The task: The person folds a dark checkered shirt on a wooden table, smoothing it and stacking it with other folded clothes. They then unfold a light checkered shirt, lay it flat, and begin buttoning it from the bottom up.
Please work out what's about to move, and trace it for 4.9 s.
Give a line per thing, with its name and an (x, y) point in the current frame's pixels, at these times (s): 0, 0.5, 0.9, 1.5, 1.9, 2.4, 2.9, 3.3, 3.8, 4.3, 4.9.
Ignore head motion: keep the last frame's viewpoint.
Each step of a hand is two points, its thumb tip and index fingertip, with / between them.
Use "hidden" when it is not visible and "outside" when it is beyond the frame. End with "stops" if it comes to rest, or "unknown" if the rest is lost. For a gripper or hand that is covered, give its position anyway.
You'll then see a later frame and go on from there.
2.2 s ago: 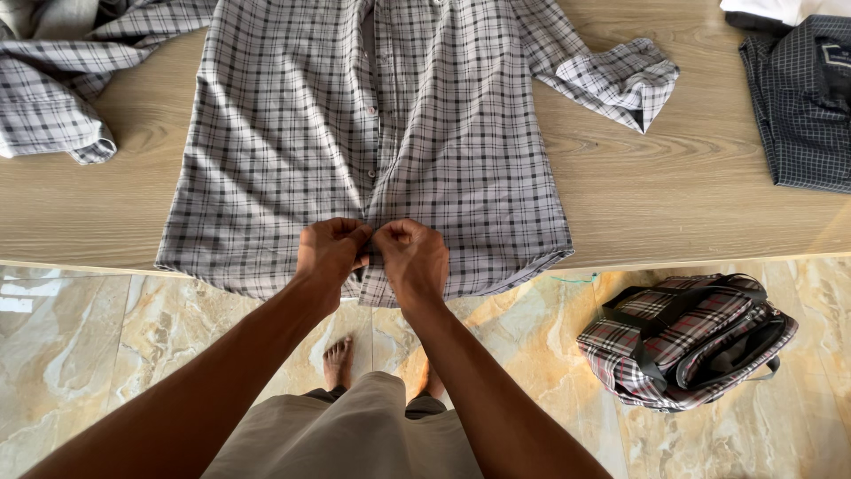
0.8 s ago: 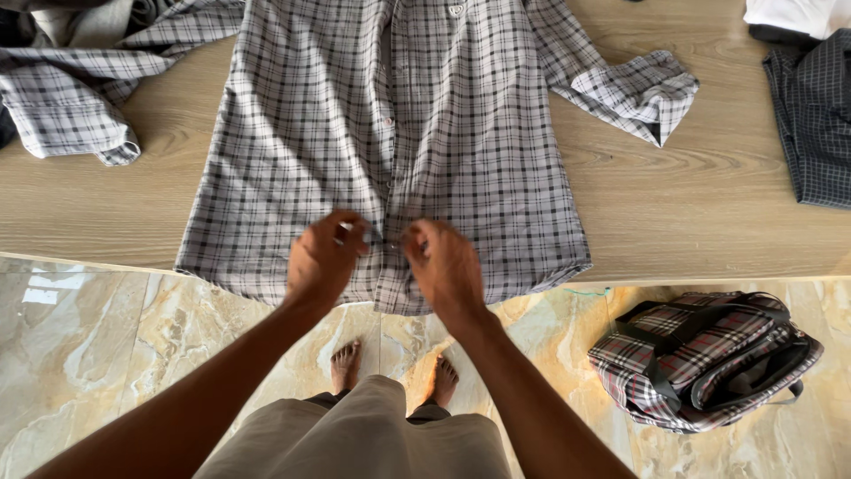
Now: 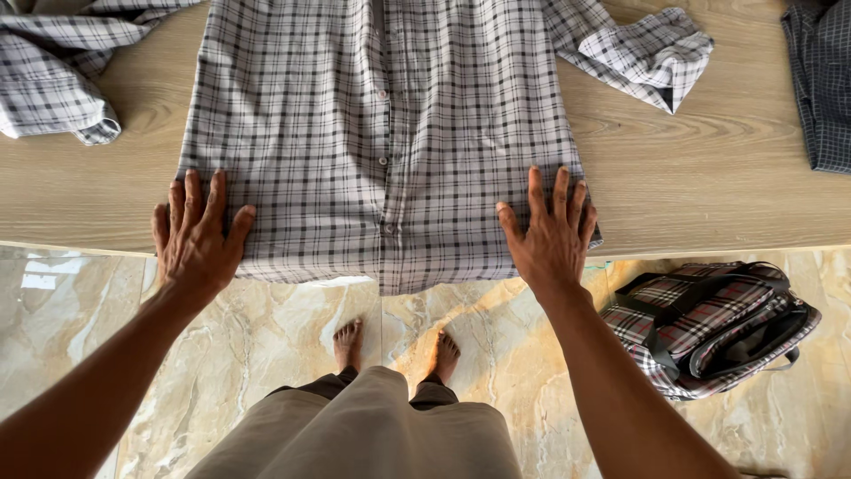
light gray checkered shirt: (387, 96) (379, 95) (379, 95) (366, 88) (365, 88) (369, 92) (378, 92) (375, 94) stops
left hand: (249, 209)/(216, 171) (229, 204)/(209, 182) (311, 130)/(316, 126) (370, 163)/(374, 160) (366, 162)/(365, 160) (368, 161)/(369, 159) (375, 156)/(374, 154) (376, 154)/(376, 154) (376, 159)/(375, 159) (375, 159)/(373, 163) (369, 156)/(363, 151)
right hand: (498, 206)/(534, 167) (532, 198)/(563, 175) (383, 147)/(377, 138) (387, 166)/(394, 165) (391, 160)/(397, 167) (391, 159)/(395, 157) (385, 160)/(396, 161) (382, 159)/(392, 158) (382, 169)/(388, 167) stops

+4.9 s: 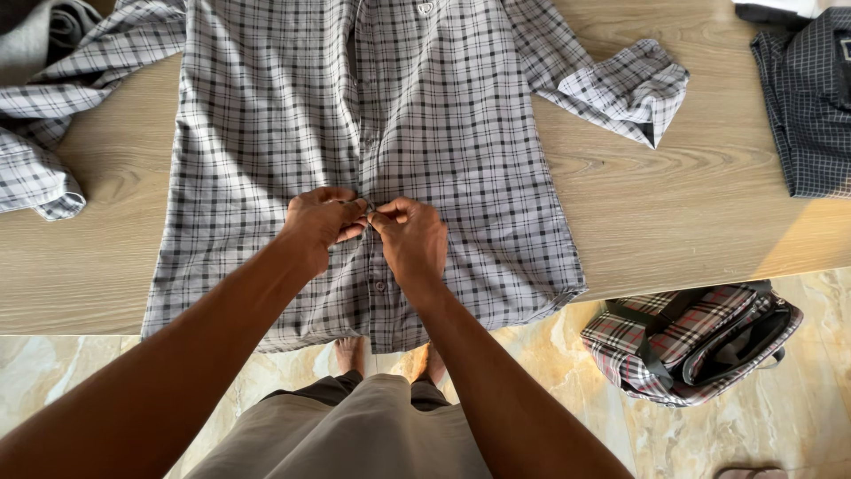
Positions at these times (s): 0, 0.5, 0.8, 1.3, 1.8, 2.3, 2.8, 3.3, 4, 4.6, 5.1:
light gray checkered shirt: (364, 149) (364, 149) (365, 150) (368, 149) (368, 149) (372, 161) (376, 161) (376, 161) (376, 167) (373, 159) (369, 157)
left hand: (360, 205)/(353, 198) (363, 206)/(357, 201) (368, 210)/(366, 206) (283, 164)/(278, 140) (241, 192)/(205, 153) (361, 143)/(365, 145) (370, 162)/(369, 160) (360, 157)/(356, 155) (361, 161)/(357, 162) (368, 156)/(366, 157) (362, 153)/(360, 153)
right hand: (372, 217)/(377, 221) (376, 211)/(380, 222) (372, 216)/(379, 210) (430, 162)/(450, 135) (467, 177)/(504, 138) (365, 162)/(380, 150) (378, 163)/(387, 166) (388, 154)/(390, 156) (385, 163)/(390, 162) (375, 154)/(381, 155) (377, 154)/(375, 157)

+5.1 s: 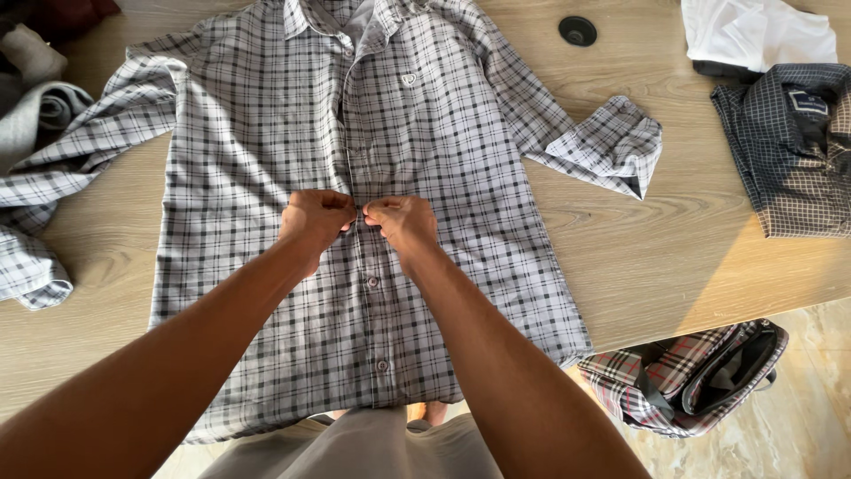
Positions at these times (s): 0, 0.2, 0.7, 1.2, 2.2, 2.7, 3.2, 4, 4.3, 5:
left hand: (354, 212)/(351, 212) (355, 215)/(355, 213) (353, 213)/(355, 208) (350, 209)/(355, 215) (352, 211)/(347, 215) (353, 214)/(353, 223) (240, 231)/(202, 203) (311, 169)/(317, 168) (327, 155)/(338, 159) (339, 171)/(340, 168)
right hand: (369, 213)/(367, 215) (372, 213)/(373, 216) (369, 223)/(371, 216) (358, 218)/(364, 218) (361, 214)/(369, 217) (364, 217)/(375, 221) (446, 212)/(474, 177) (368, 169)/(369, 167) (336, 172)/(356, 161) (357, 168)/(361, 170)

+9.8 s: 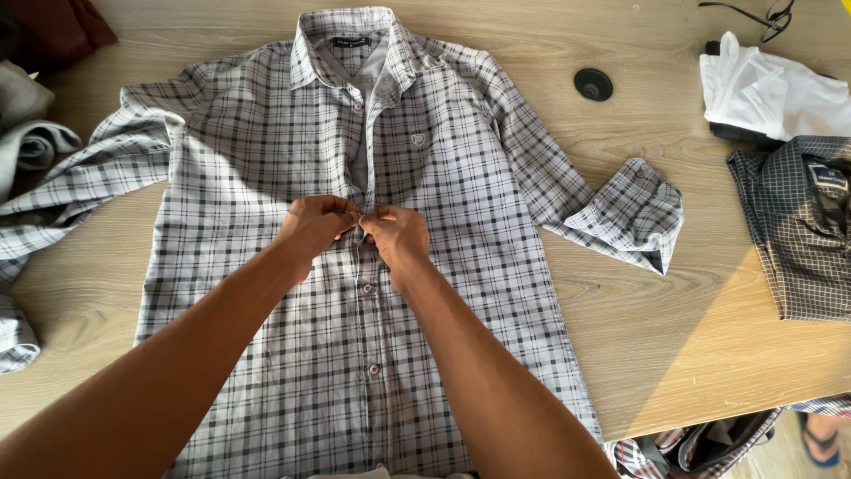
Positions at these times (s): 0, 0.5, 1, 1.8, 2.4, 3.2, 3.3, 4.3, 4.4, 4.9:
left hand: (355, 216)/(358, 221) (355, 218)/(359, 221) (353, 217)/(354, 218) (357, 213)/(352, 220) (358, 214)/(355, 223) (267, 226)/(241, 188) (254, 232)/(222, 194) (304, 326)/(277, 277) (306, 332)/(281, 284) (254, 343)/(224, 289)
right hand: (362, 221)/(367, 222) (361, 217)/(369, 218) (372, 216)/(369, 216) (361, 221)/(366, 222) (366, 221)/(366, 221) (427, 229)/(456, 188) (432, 231)/(462, 192) (414, 328)/(441, 278) (413, 331)/(439, 281) (468, 363)/(506, 318)

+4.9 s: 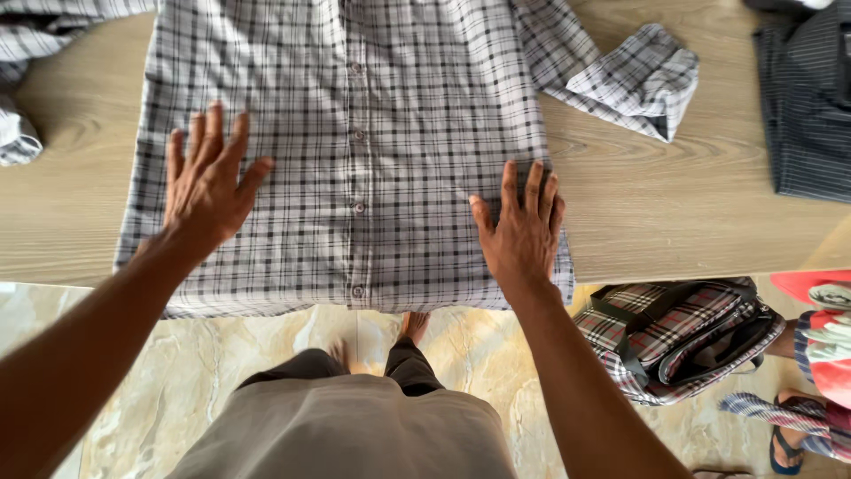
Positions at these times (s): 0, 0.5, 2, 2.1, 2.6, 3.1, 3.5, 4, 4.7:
light gray checkered shirt: (358, 134) (358, 134) (358, 134) (358, 134) (371, 148) stops
left hand: (269, 158)/(240, 110) (191, 241)/(150, 196) (343, 34)/(348, 32) (348, 22)/(354, 20) (354, 7)/(358, 12) (359, 16)/(357, 21) (365, 13)/(362, 23) (368, 20)/(365, 28) (369, 19)/(366, 26)
right hand: (472, 197)/(512, 157) (501, 238)/(538, 198) (374, 61)/(374, 66) (372, 48)/(371, 55) (371, 14)/(379, 22) (386, 23)/(382, 29) (378, 18)/(378, 28) (375, 16)/(385, 41) (376, 21)/(378, 35)

